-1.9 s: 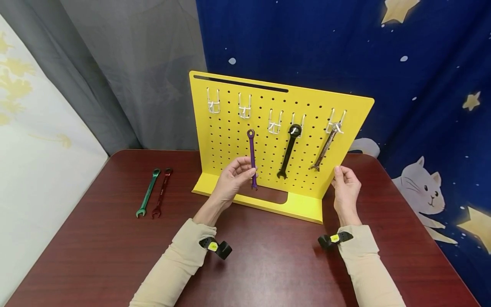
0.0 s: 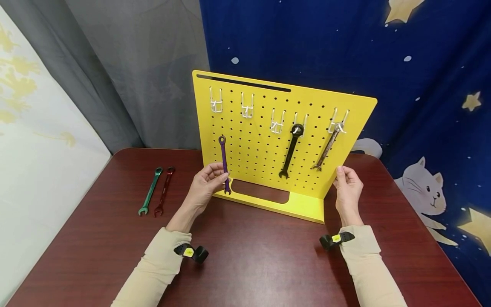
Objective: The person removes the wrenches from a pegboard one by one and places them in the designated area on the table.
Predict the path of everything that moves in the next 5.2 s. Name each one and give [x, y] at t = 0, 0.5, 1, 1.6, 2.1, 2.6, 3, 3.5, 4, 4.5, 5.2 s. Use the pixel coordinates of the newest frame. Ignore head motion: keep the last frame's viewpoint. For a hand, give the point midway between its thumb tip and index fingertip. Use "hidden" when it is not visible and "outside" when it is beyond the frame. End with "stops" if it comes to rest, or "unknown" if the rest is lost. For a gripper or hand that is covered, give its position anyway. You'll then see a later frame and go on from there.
purple wrench: [225, 165] [213, 167] [200, 169] [190, 172] [179, 174] [170, 175] [162, 176] [151, 178] [144, 179] [141, 183] [139, 189]
left hand: [222, 172] [210, 172] [196, 175] [186, 177] [176, 178] [166, 179] [157, 179] [148, 180] [139, 182] [136, 185] [135, 191]

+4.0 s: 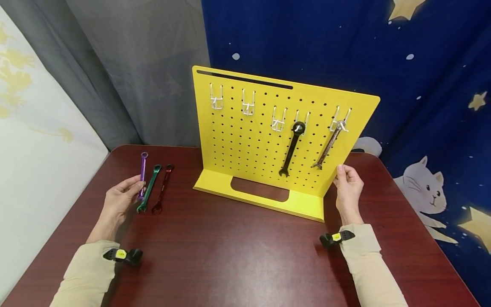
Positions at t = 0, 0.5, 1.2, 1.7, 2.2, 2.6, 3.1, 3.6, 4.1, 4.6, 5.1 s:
purple wrench: [143, 177] [140, 180] [138, 186] stops
left hand: [138, 180] [134, 183] [134, 189] [133, 188] [132, 188] [131, 189] [130, 188] [130, 188] [130, 188] [129, 188] [141, 176]

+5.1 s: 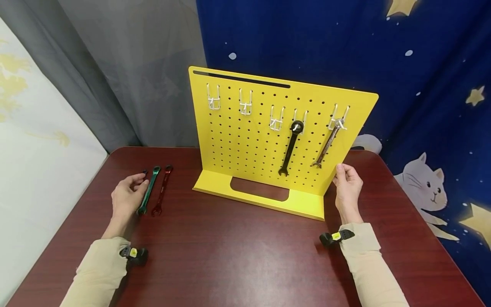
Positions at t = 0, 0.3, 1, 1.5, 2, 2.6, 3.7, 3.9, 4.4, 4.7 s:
left hand: [140, 178] [151, 177] [169, 175] [183, 174] [196, 174] [210, 174] [228, 174] [231, 174] [240, 171] [245, 170]

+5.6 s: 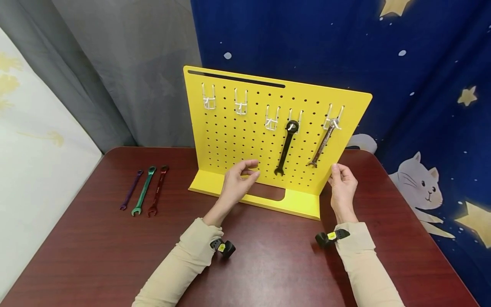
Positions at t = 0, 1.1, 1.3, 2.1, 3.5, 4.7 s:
left hand: [255, 168] [267, 161] [269, 159] [274, 155] [283, 159] [281, 163]

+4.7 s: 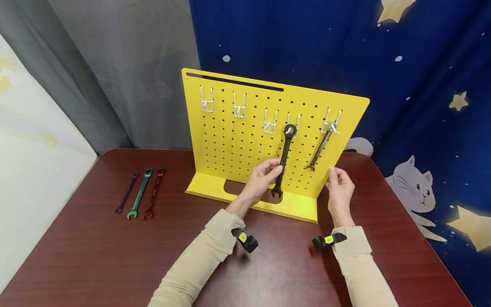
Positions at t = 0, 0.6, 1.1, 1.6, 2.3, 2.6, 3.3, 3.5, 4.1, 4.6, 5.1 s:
black wrench: [284, 160] [282, 164] [279, 167] [277, 167] [253, 170] [241, 173] [216, 180] [209, 182] [194, 185] [178, 188] [161, 192]
left hand: [279, 166] [277, 169] [274, 173] [272, 174] [249, 176] [237, 178] [212, 184] [206, 186] [189, 188] [173, 191] [157, 194]

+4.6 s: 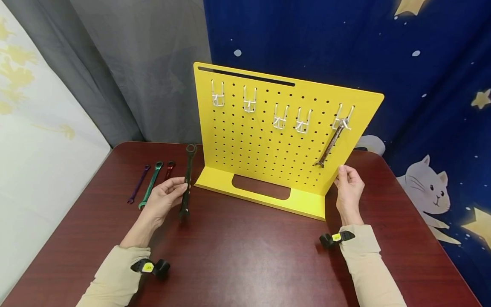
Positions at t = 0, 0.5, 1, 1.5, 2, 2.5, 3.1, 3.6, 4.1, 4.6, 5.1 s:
black wrench: [187, 182] [172, 185] [151, 186] [135, 188] [128, 189] [122, 190] [121, 192] stops
left hand: [183, 184] [167, 186] [145, 186] [131, 186] unknown

